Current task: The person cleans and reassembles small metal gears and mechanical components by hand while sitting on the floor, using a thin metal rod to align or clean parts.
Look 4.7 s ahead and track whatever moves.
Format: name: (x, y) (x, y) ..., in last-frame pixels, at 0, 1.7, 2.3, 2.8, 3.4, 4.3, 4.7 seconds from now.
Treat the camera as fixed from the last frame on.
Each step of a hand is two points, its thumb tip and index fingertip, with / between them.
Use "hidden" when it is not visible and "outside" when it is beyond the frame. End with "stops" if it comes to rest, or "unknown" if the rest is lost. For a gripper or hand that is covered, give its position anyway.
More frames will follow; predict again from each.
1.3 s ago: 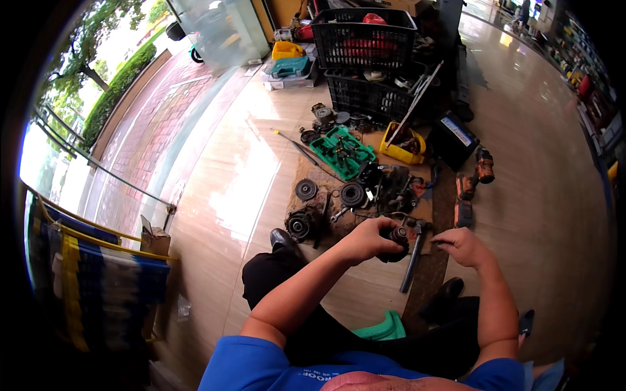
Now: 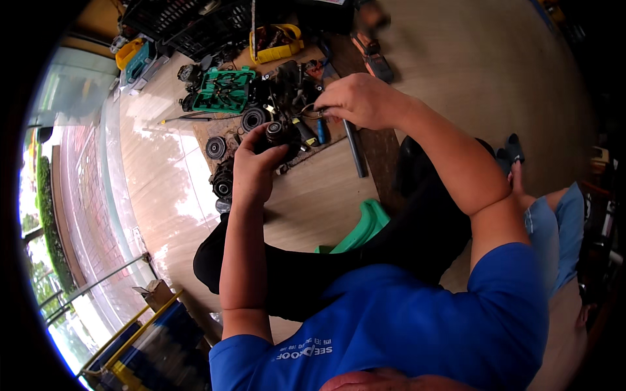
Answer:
thin metal rod: (317, 110) (330, 84) (313, 113) (295, 136) (304, 130) (293, 137) (306, 130)
left hand: (285, 147)/(278, 125) (271, 148)/(270, 120) (281, 149)/(281, 122) (286, 142)/(281, 121) (292, 146)/(283, 127) (291, 139)/(281, 123) (294, 142)/(285, 126)
right hand: (329, 114)/(321, 107) (340, 95)/(335, 87) (315, 124)/(310, 115) (303, 139)/(303, 134) (310, 138)/(309, 131) (297, 141)/(302, 137) (305, 138)/(307, 130)

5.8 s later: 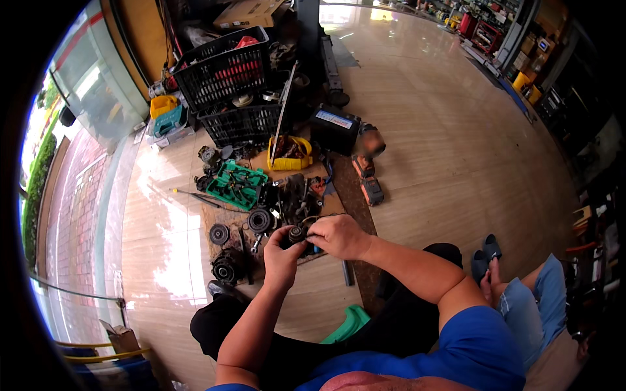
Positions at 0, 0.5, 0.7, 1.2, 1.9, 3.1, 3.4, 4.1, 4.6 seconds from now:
thin metal rod: (310, 236) (312, 229) (307, 235) (316, 225) (318, 225) (307, 236) (318, 225) (320, 224) (311, 235)
right hand: (312, 239)/(312, 235) (313, 234)/(314, 230) (309, 240)/(313, 236) (316, 229)/(317, 226) (319, 230)/(317, 225) (311, 239)/(313, 236) (319, 228)/(319, 225) (323, 229)/(320, 225) (315, 237)/(313, 234)

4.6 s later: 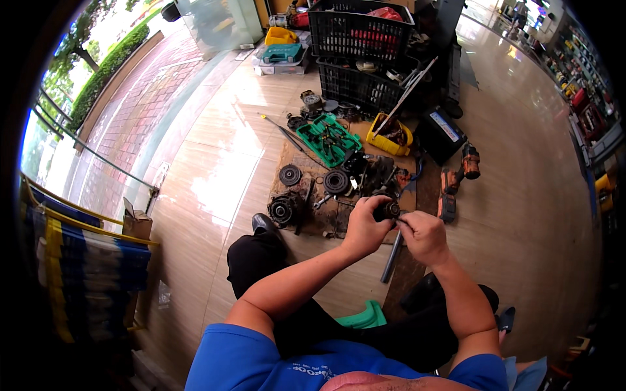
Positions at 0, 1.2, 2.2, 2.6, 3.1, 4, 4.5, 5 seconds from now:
dark round rotor with bearing: (389, 211) (354, 189) (326, 215) hidden hidden hidden hidden hidden
thin metal rod: (400, 220) (446, 198) (443, 207) (440, 193) (421, 183) (398, 191) (391, 190) (385, 193)
small thin metal part: hidden hidden hidden (354, 191) (403, 167) (387, 179) (383, 175) (380, 168)
left hand: (390, 221)/(387, 200) (365, 197)/(361, 184) (332, 215)/(330, 205) (362, 200)/(358, 187) (397, 173)/(404, 170) (385, 179)/(388, 183) (379, 172)/(382, 174) (377, 166)/(380, 168)
right hand: (402, 224)/(403, 220) (443, 201)/(445, 197) (446, 207)/(446, 203) (442, 197)/(440, 193) (419, 187)/(421, 181) (399, 195)/(398, 191) (391, 195)/(389, 188) (386, 201)/(382, 192)

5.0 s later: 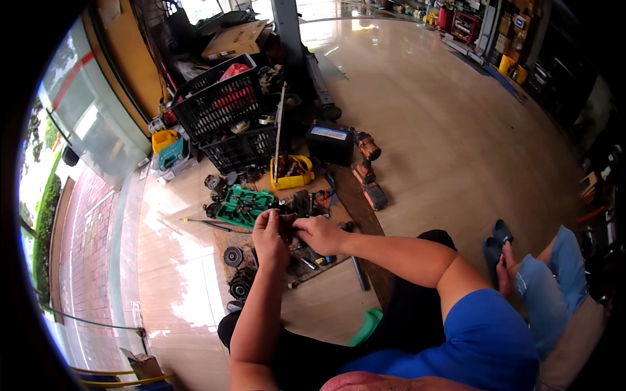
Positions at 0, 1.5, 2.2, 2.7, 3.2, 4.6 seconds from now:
thin metal rod: (293, 228) (307, 225) (317, 222) (315, 218) (305, 217) (303, 222)
small thin metal part: (276, 212) (286, 209) (307, 219) (314, 223) (300, 216) (292, 211)
left hand: (272, 212)/(276, 212) (283, 210)/(286, 211) (311, 220)/(314, 223) (319, 231)/(317, 231) (300, 216)/(304, 218) (292, 212)/(297, 212)
right hand: (297, 233)/(291, 229) (308, 235)/(305, 233) (319, 228)/(320, 225) (317, 220)/(320, 218) (306, 219)/(307, 219) (305, 227)/(300, 220)

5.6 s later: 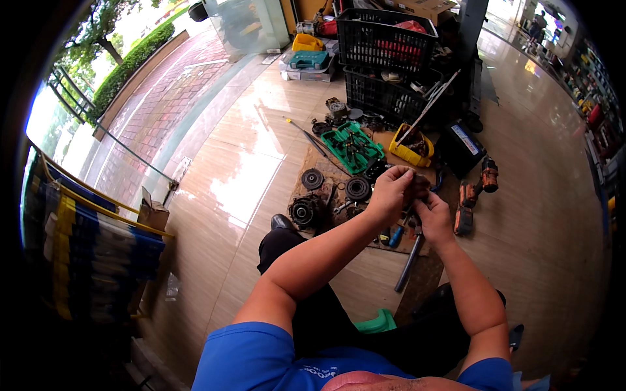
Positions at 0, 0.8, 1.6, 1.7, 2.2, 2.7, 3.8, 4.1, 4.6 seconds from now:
small thin metal part: (413, 173) (419, 174) (415, 181) (416, 180) (422, 211) hidden (418, 189) (416, 181) (403, 168)
left hand: (410, 170)/(414, 171) (416, 173)/(423, 175) (411, 179)/(416, 181) (411, 179)/(416, 181) (422, 213)/(421, 216) (420, 215)/(418, 213) (416, 190)/(419, 187) (413, 181)/(418, 180) (400, 169)/(408, 168)
right hand: (414, 201)/(412, 199) (419, 204)/(417, 199) (414, 211)/(411, 199) (414, 211)/(411, 200) (425, 215)/(425, 213) (423, 209)/(426, 208) (415, 207)/(415, 202) (415, 206)/(416, 203) (410, 201)/(410, 199)

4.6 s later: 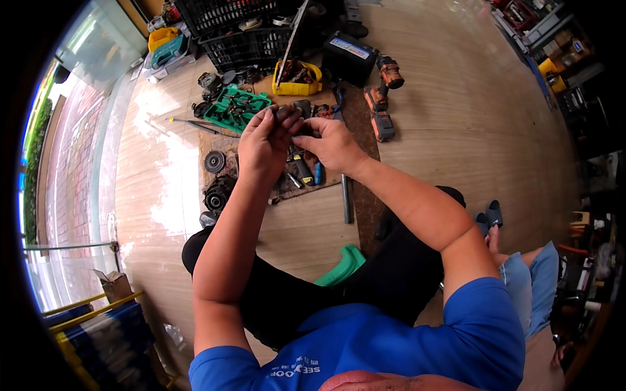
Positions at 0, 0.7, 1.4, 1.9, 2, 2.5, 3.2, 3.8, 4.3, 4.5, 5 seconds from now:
thin metal rod: (299, 134) (306, 131) (306, 131) (299, 133) (299, 134) (314, 128) (309, 126) (304, 132) (302, 136) stops
small thin metal part: (271, 109) (296, 116) (295, 116) (264, 110) (264, 110) (304, 123) (299, 126) (293, 121) (287, 117) (282, 114) (282, 114)
left hand: (268, 112)/(277, 107) (289, 119)/(300, 116) (290, 119)/(299, 116) (259, 112)/(267, 108) (260, 111)/(268, 107) (295, 121)/(305, 124) (299, 127)/(306, 128) (288, 121)/(298, 117) (282, 119)/(289, 116) (279, 118)/(285, 114) (277, 118)/(284, 113)
right hand: (296, 139)/(296, 136) (300, 135)/(297, 131) (300, 137)/(298, 127) (296, 140)/(295, 137) (295, 140)/(294, 136) (319, 135)/(320, 130) (312, 130)/(315, 126) (304, 138)/(308, 137) (302, 142)/(302, 139) stops

